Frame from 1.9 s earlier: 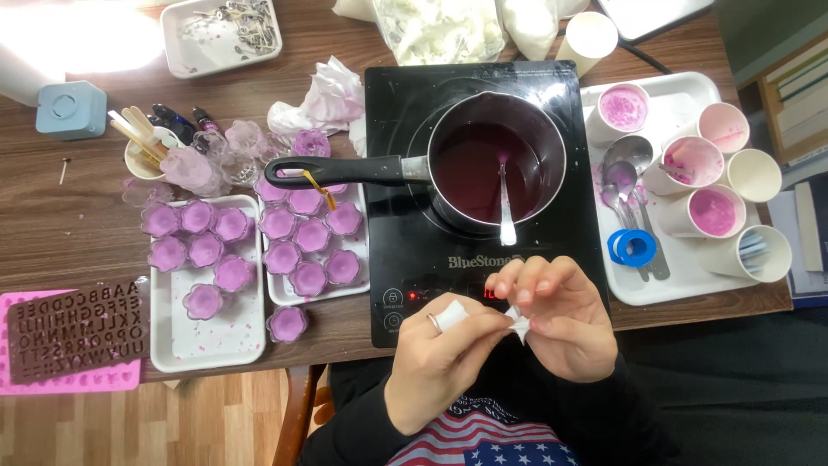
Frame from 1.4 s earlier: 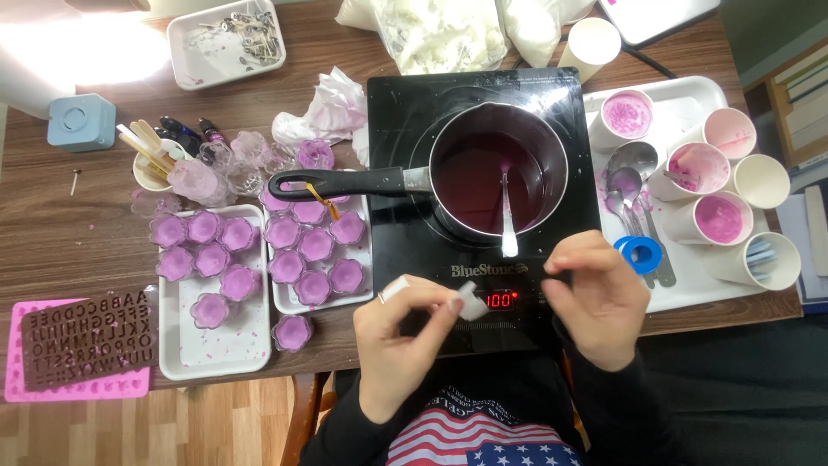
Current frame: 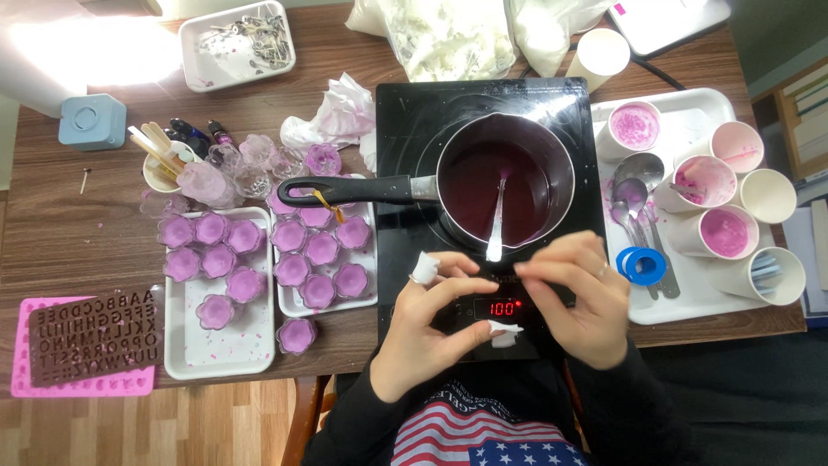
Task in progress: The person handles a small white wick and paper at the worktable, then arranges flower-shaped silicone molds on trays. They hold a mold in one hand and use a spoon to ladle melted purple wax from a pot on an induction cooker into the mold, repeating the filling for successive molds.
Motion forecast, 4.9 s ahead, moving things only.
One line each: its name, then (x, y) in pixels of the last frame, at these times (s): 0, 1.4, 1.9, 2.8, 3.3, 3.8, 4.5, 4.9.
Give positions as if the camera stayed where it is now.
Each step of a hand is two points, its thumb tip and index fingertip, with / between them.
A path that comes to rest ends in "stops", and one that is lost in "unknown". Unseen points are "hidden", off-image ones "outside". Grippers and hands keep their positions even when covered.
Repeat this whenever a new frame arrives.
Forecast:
white paper tape strip: (503, 333) (541, 277) (548, 239) (542, 205) (541, 224) (532, 218) stops
left hand: (497, 332)/(491, 286) (475, 282)/(467, 255) (492, 262)/(497, 246) (527, 198)/(524, 186) (525, 206)/(519, 192) (531, 205)/(527, 196) stops
right hand: (523, 277)/(524, 266) (550, 277)/(549, 261) (558, 241)/(559, 225) (551, 200)/(554, 169) (541, 208)/(546, 178) (525, 220)/(546, 178) (510, 232)/(548, 174) (511, 232)/(546, 174)

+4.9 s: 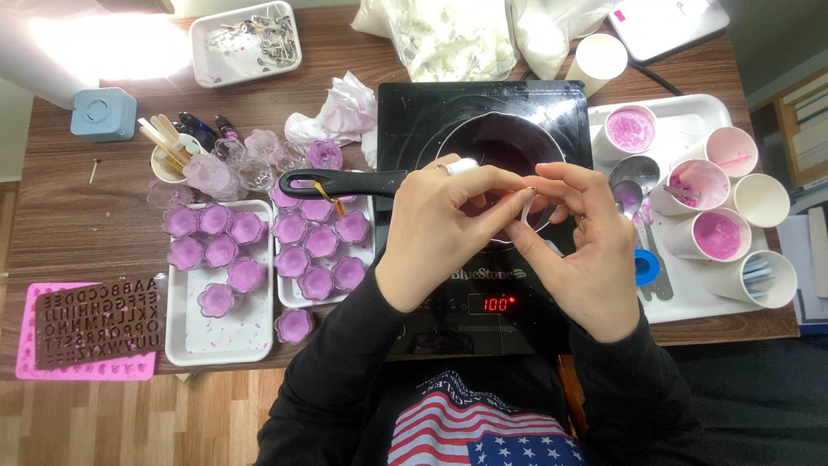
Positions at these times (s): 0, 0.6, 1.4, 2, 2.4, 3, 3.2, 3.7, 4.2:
white paper tape strip: (525, 214) (522, 212) (520, 211) (524, 232) (525, 230) (506, 227) (525, 213) (521, 197) (525, 209)
left hand: (526, 197)/(526, 185) (524, 195)/(523, 183) (521, 196)/(521, 178) (520, 199)/(517, 181) (523, 202)/(526, 184) (528, 201)/(526, 168) (540, 245)/(513, 168) (500, 209)/(514, 178) (493, 192)/(511, 179)
right hand: (507, 227)/(542, 169) (503, 226)/(537, 168) (499, 233)/(533, 172) (573, 197)/(549, 170) (538, 196)/(529, 168) (537, 199)/(524, 160) (551, 192)/(545, 152) (551, 192)/(559, 171) (542, 213)/(540, 201)

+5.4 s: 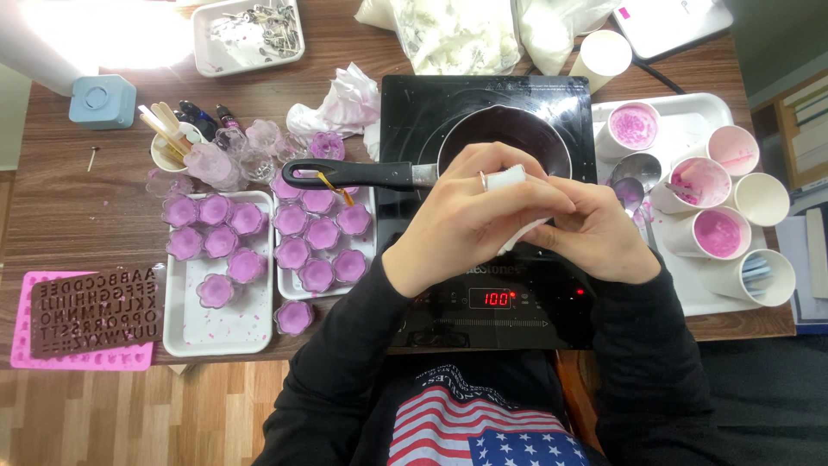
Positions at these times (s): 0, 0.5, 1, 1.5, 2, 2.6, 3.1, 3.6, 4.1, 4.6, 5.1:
white paper tape strip: (524, 233) (531, 228) (545, 228) (546, 227) (556, 237) (567, 240) (564, 249) (561, 238) (549, 249) stops
left hand: (543, 218)/(564, 199) (533, 218)/(546, 184) (508, 262)/(516, 244) (496, 258)/(512, 248) (493, 256)/(498, 247) (498, 259)/(497, 248) (499, 251)/(495, 241) (504, 221)/(504, 205) (503, 225)/(514, 209) (513, 241)/(515, 215) (509, 226)/(514, 209)
right hand: (525, 234)/(517, 202) (533, 234)/(528, 208) (533, 244)/(536, 229) (539, 242)/(541, 226) (542, 254)/(546, 236) (540, 250)/(541, 233) (541, 261)/(536, 241) (530, 237)/(533, 218) (520, 242)/(525, 225) (520, 245)/(527, 228) (527, 240)/(535, 227)

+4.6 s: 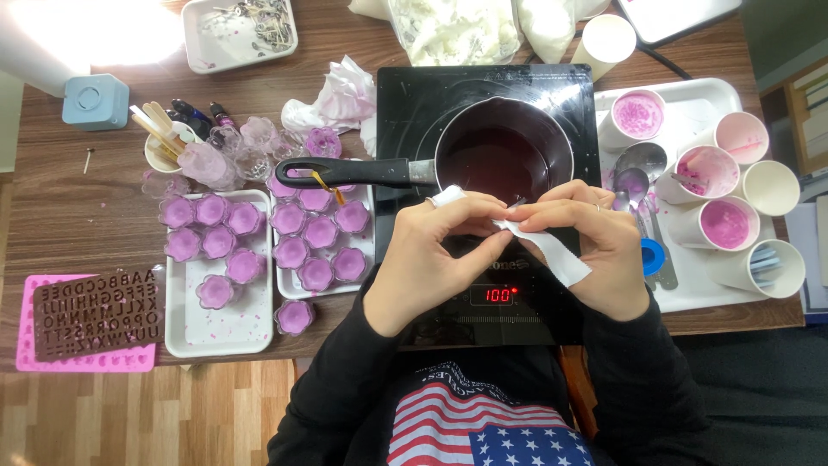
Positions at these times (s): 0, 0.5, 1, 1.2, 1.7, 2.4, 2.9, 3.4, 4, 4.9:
white paper tape strip: (546, 247) (549, 245) (541, 237) (537, 238) (522, 246) (497, 225) (499, 212) (498, 204) (517, 233) (507, 222)
left hand: (506, 238)/(509, 211) (502, 223)/(507, 205) (519, 209)/(526, 189) (528, 205)/(532, 189) (532, 202)/(533, 188) (528, 208)/(529, 200) (524, 210)/(526, 198) (528, 242)/(534, 229) (513, 260)/(530, 252) (487, 269)/(506, 260)
right hand: (515, 242)/(522, 224) (522, 236)/(529, 223) (534, 212)/(539, 215) (530, 212)/(537, 214) (528, 226)/(531, 222) (511, 221)/(521, 212) (517, 233)/(510, 225) (566, 185)/(545, 162) (507, 216)/(496, 218) (520, 213)/(516, 204)

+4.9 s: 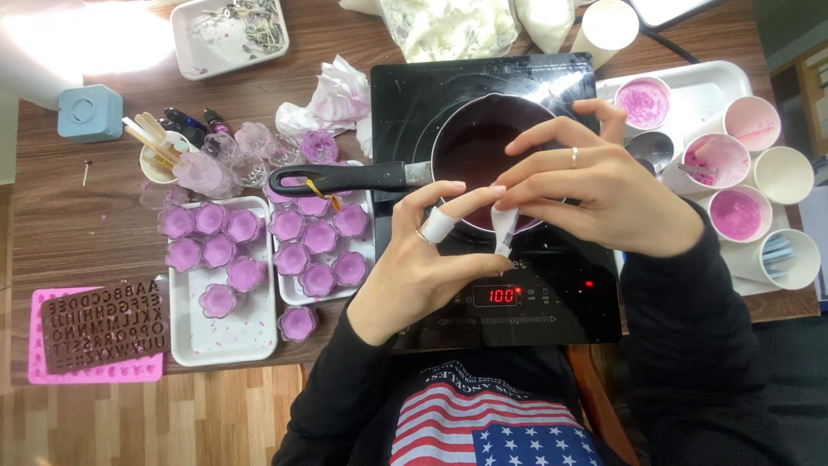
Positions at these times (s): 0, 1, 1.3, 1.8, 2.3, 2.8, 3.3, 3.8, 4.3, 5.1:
white paper tape strip: (503, 227) (523, 233) (526, 229) (529, 211) (545, 209) (535, 212) (541, 219) (523, 196) (527, 208) (536, 223)
left hand: (484, 275)/(503, 266) (501, 270)/(511, 252) (511, 258)/(513, 242) (518, 231)/(523, 217) (519, 206)/(520, 197) (521, 195)/(514, 191) (517, 196)/(513, 192) (528, 210)/(520, 169) (513, 219)/(513, 204) (524, 229)/(524, 215)
right hand: (517, 217)/(512, 208) (553, 241)/(528, 235) (560, 241)/(535, 235) (566, 225)/(542, 214) (565, 233)/(543, 207) (543, 235)/(543, 202) (546, 215)/(557, 201) (520, 212)/(526, 194) (519, 217)/(521, 205) (538, 226)/(547, 217)

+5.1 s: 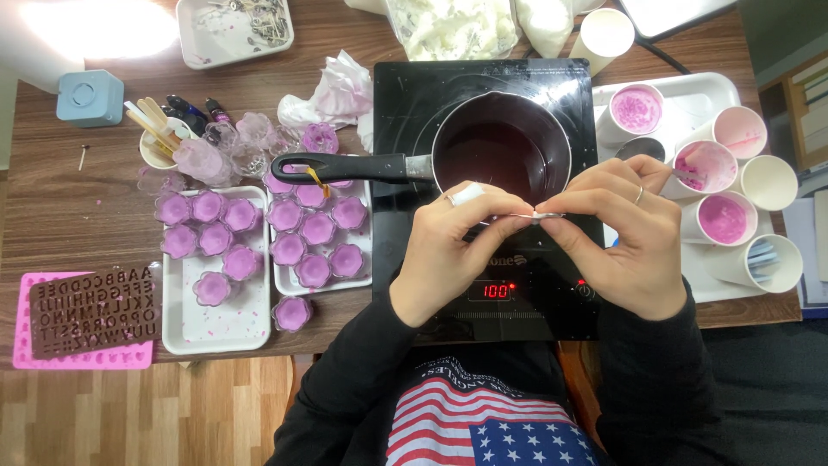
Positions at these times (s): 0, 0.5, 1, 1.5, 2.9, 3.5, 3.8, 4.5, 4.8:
white paper tape strip: (537, 216) (536, 228) (544, 230) (551, 231) (549, 228) (533, 237) (529, 233) stops
left hand: (525, 221)/(526, 207) (526, 230)/(535, 200) (536, 235)/(537, 209) (534, 231)/(534, 220) (527, 244)/(523, 207) (531, 239)/(527, 231) (534, 246)/(532, 216) (533, 239)/(526, 218) (530, 235)/(526, 216)
right hand: (538, 219)/(548, 210) (538, 236)/(544, 222) (533, 248)/(551, 233) (532, 231)/(548, 217) (543, 229)/(550, 209) (537, 251)/(541, 232) (538, 247)/(542, 226) (548, 219)/(556, 213) (546, 226)/(550, 217)

